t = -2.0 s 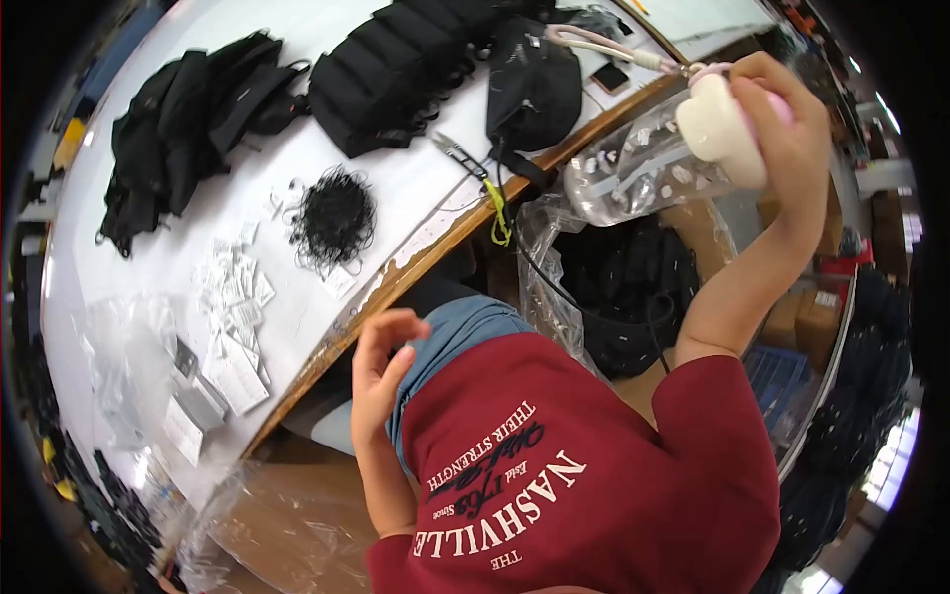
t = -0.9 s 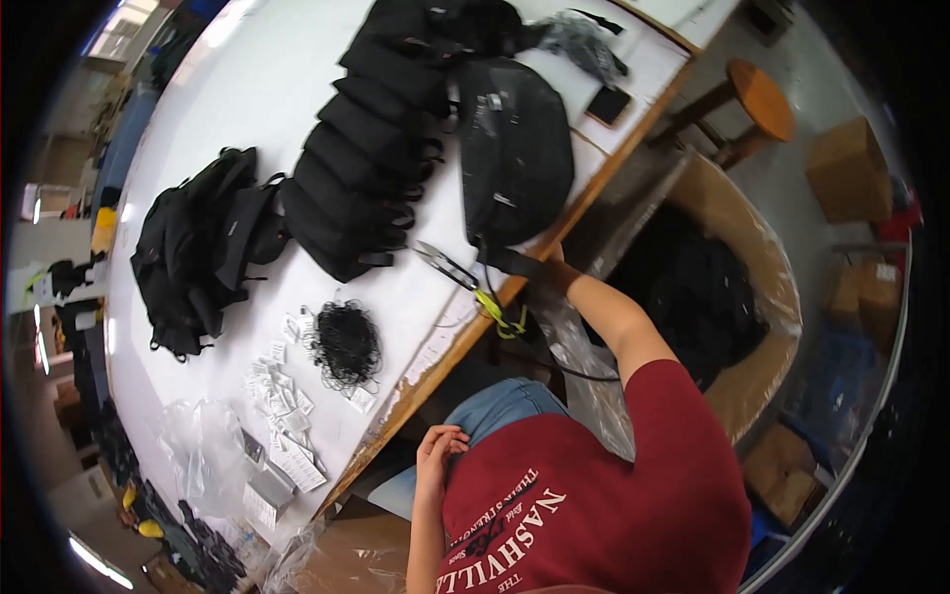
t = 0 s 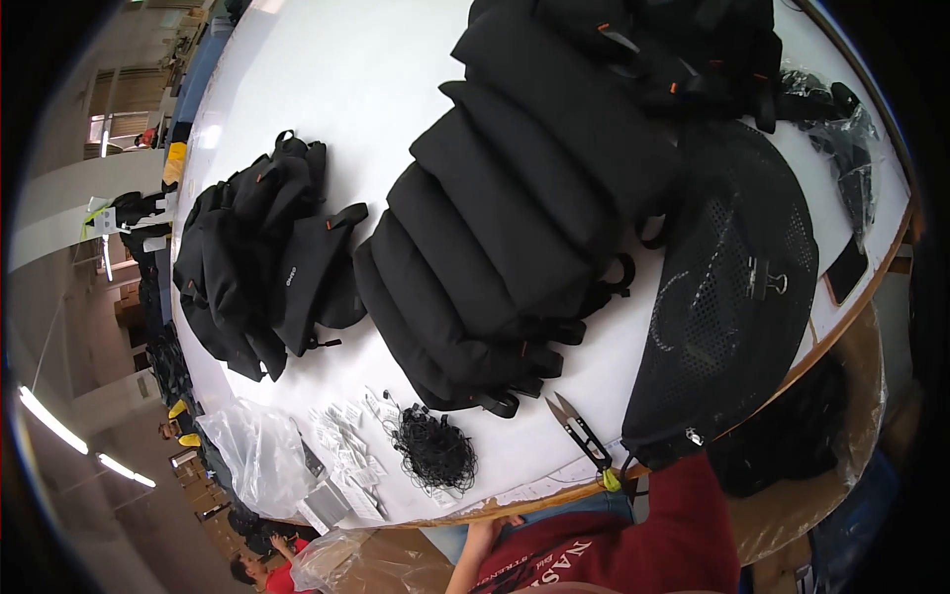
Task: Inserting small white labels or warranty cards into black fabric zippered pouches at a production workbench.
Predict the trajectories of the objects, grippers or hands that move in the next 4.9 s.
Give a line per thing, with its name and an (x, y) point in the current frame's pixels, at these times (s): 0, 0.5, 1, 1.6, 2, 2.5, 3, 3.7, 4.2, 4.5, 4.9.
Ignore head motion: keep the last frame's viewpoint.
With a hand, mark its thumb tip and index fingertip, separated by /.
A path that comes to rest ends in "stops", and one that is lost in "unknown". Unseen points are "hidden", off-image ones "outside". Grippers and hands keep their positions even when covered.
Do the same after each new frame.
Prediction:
folded black and white hang tag: (361, 500) (361, 500) (361, 500) (361, 500) (361, 500) (361, 500) (362, 497) (376, 508) (422, 539) stops
black tag string: hidden hidden hidden (392, 371) (394, 373) (310, 498) (427, 549) (420, 550) (395, 554) stops
left hand: (494, 503)/(511, 507) (506, 495)/(521, 493) (513, 488)/(530, 483) (505, 471)/(514, 463) (484, 495)/(492, 487) outside (359, 517)/(332, 503) (379, 533)/(341, 524) (405, 565)/(390, 560) (408, 565)/(391, 563) (410, 570)/(390, 573)
right hand: (572, 314)/(570, 305) (610, 342)/(611, 333) (689, 393)/(694, 379) (385, 382)/(395, 358) (375, 373)/(382, 356) (307, 511)/(307, 498) (423, 549)/(430, 548) (422, 553)/(432, 552) (403, 562)/(409, 560) stops

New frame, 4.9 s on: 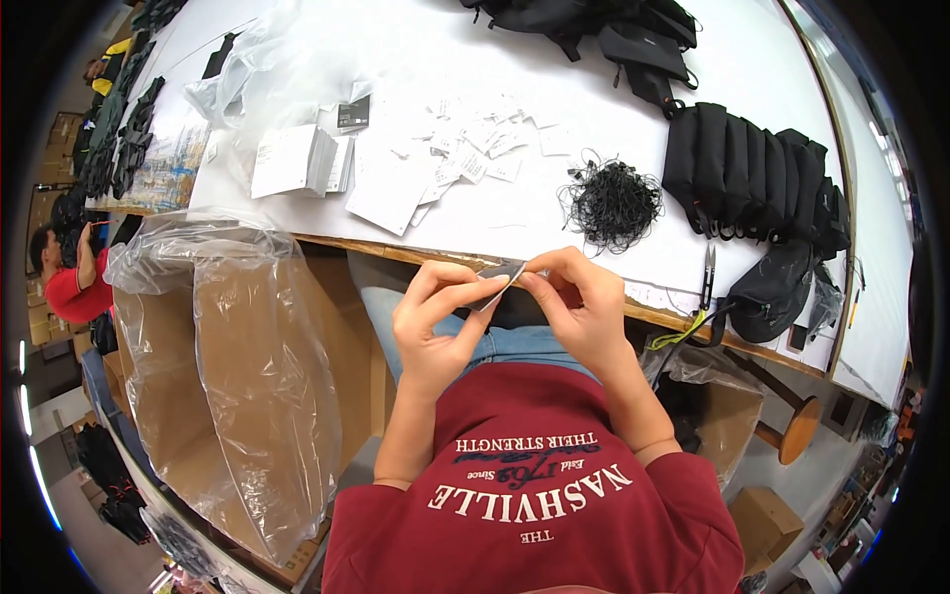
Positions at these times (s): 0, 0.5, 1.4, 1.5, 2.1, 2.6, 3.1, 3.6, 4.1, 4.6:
black zippered pouch: hidden hidden hidden hidden outside outside (521, 201) (518, 213) (519, 213) (510, 207)
folded black and white hang tag: (499, 282) (508, 294) (488, 310) (474, 285) (562, 299) (562, 290) (579, 291) (586, 320) (591, 325) (554, 326)
black tag string: (520, 267) (532, 274) (491, 283) (494, 263) (590, 260) (589, 269) (588, 279) (587, 290) (585, 297) (543, 294)
left hand: (493, 298)/(501, 276) (504, 308)/(509, 289) (484, 272)/(484, 275) (486, 236)/(489, 240) outside/(525, 8) outside (516, 118)/(505, 84) (546, 294)/(558, 270) (548, 302)/(529, 298) (532, 301)/(534, 290)
right hand: (522, 278)/(529, 271) (527, 285)/(537, 277) (498, 290)/(500, 289) (504, 285)/(505, 288) (600, 272)/(597, 282) (602, 266)/(599, 281) (607, 265)/(606, 279) (594, 300)/(590, 305) (592, 306)/(592, 310) (545, 301)/(549, 303)

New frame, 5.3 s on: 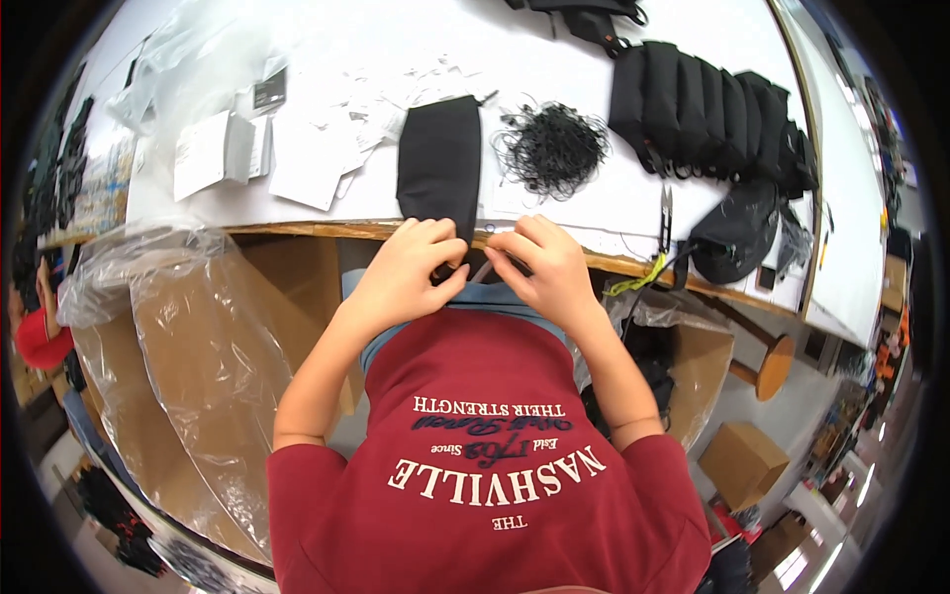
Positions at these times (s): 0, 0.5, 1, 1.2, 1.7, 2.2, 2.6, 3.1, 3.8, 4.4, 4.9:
black zippered pouch: (439, 166) (427, 172) (423, 173) (422, 173) (425, 190) stops
folded black and white hang tag: (484, 270) hidden hidden hidden (393, 287) (471, 257) (421, 303) (433, 292) (428, 308) hidden hidden
black tag string: hidden hidden hidden hidden (362, 273) (384, 297) (403, 284) (422, 279) (423, 292) (429, 297) hidden
left hand: (456, 277)/(448, 267) (407, 266)/(403, 257) (390, 274)/(389, 265) (387, 272)/(387, 268) (338, 267)/(336, 264) (373, 298)/(367, 291) (391, 289)/(384, 281) (414, 285)/(409, 281) (417, 297)/(411, 292) (426, 298)/(412, 291) (429, 296)/(418, 282)
right hand: (493, 252)/(500, 247) (437, 275)/(439, 265) (424, 279)/(425, 274) (423, 280)/(425, 276) (424, 285)/(420, 276) (417, 321)/(409, 301) (424, 281)/(421, 269) (431, 269)/(432, 267) (434, 284)/(438, 282) (437, 290)/(442, 291) (444, 297)/(439, 274)

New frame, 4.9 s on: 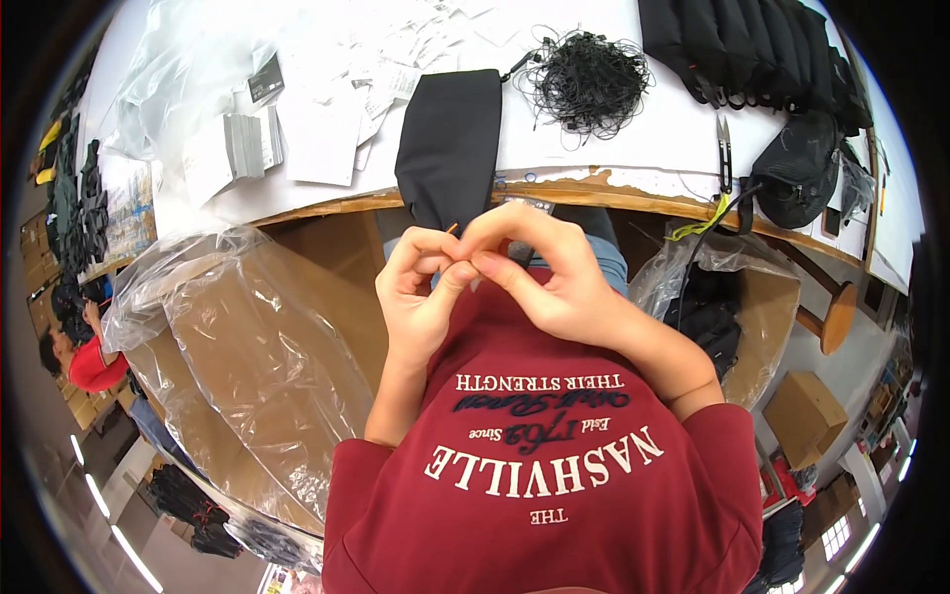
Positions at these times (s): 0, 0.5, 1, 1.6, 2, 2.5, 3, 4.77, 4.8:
black zippered pouch: (448, 146) (463, 122) (458, 178) (426, 153) (451, 247) (461, 254) (462, 254) (477, 265) (477, 264)
folded black and white hang tag: hidden hidden (505, 223) (468, 217) (517, 256) (521, 230) (512, 220) (554, 299) (555, 298)
left hand: (469, 263)/(455, 248) (440, 192)/(463, 155) (446, 167)/(492, 142) (386, 152)/(398, 147) (393, 245)/(400, 237) (434, 273)/(429, 257) (435, 262)/(431, 258) (457, 300)/(444, 282) (456, 299)/(444, 281)
right hand: (483, 265)/(473, 240) (445, 277)/(415, 253) (484, 215)/(451, 159) (609, 131)/(613, 65) (595, 165)/(604, 107) (599, 154)/(608, 86) (630, 142)/(658, 95) (566, 290)/(556, 239) (563, 285)/(558, 236)

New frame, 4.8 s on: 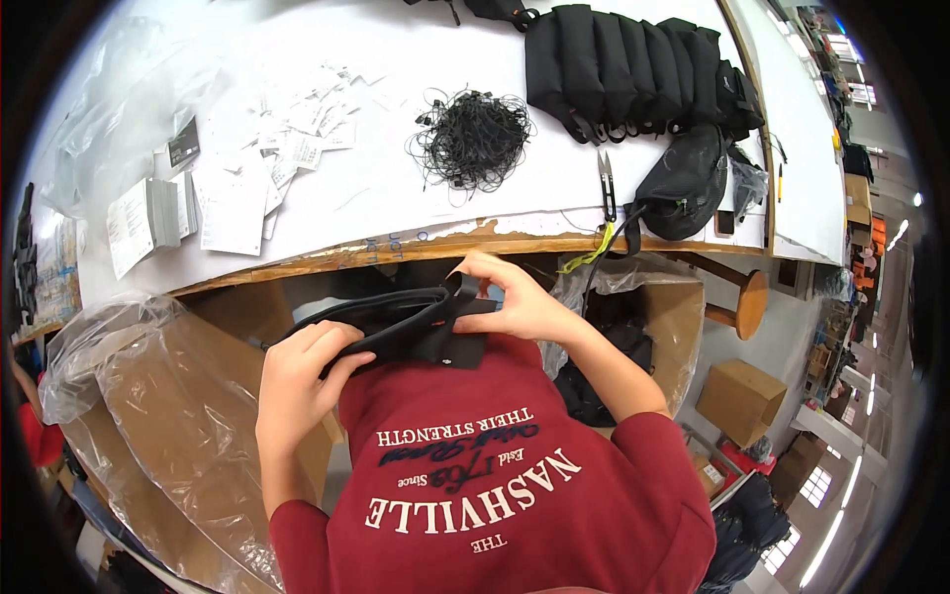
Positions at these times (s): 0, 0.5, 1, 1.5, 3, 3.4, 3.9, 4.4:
black zippered pouch: (378, 322) (320, 319) (339, 311) (417, 323) (431, 302) (403, 273) (411, 243) (321, 204)
folded black and white hang tag: (456, 345) (472, 330) (509, 185) (523, 178) hidden hidden hidden hidden
black tag string: hidden hidden (438, 224) (528, 239) hidden hidden hidden hidden
small white sachet: hidden hidden hidden hidden hidden (300, 152) (408, 230) hidden
left hand: (364, 357)/(351, 341) (289, 343)/(280, 335) (295, 344)/(285, 338) (385, 347)/(371, 333) (421, 328)/(420, 310) (306, 150)/(287, 155) (367, 209)/(365, 192) (294, 208)/(302, 176)
right hand: (461, 331)/(452, 287) (476, 340)/(471, 319) (536, 187)/(524, 182) (527, 162)/(502, 194) (457, 299)/(458, 287) (459, 313)/(479, 292) (460, 267)/(470, 252) (462, 225)/(452, 214)

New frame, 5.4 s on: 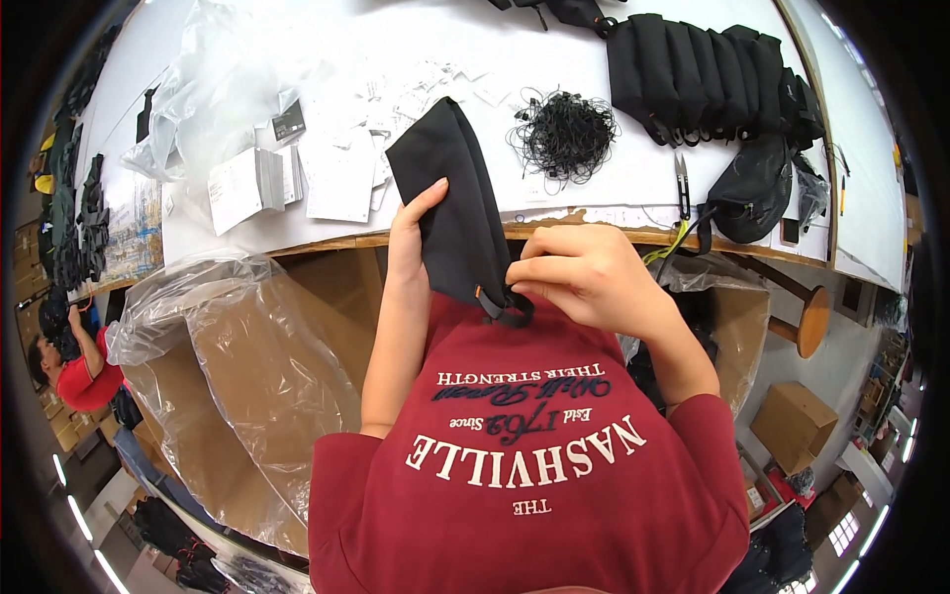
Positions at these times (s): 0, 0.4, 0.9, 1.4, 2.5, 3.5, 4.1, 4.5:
black zippered pouch: (454, 208) (459, 208) (496, 216) (523, 239) (690, 26) stops
folded black and white hang tag: (340, 184) (340, 184) (340, 184) (340, 184) (336, 187) (469, 318) (496, 207) (510, 223)
black tag string: hidden hidden hidden hidden (520, 153) (664, 58) (561, 186) (529, 200)
left hand: (435, 184)/(455, 175) (444, 185)/(454, 172) (435, 231)/(392, 174) (433, 284)/(439, 256) (364, 193)/(321, 165) (466, 330)/(484, 297) (503, 215)/(499, 184) (498, 236)/(515, 202)
right hand: (530, 292)/(525, 278) (527, 284)/(519, 268) (541, 248)/(540, 187) (582, 283)/(580, 251) (527, 173)/(530, 159) (671, 44)/(669, 21) (567, 195)/(590, 172) (538, 220)/(557, 198)

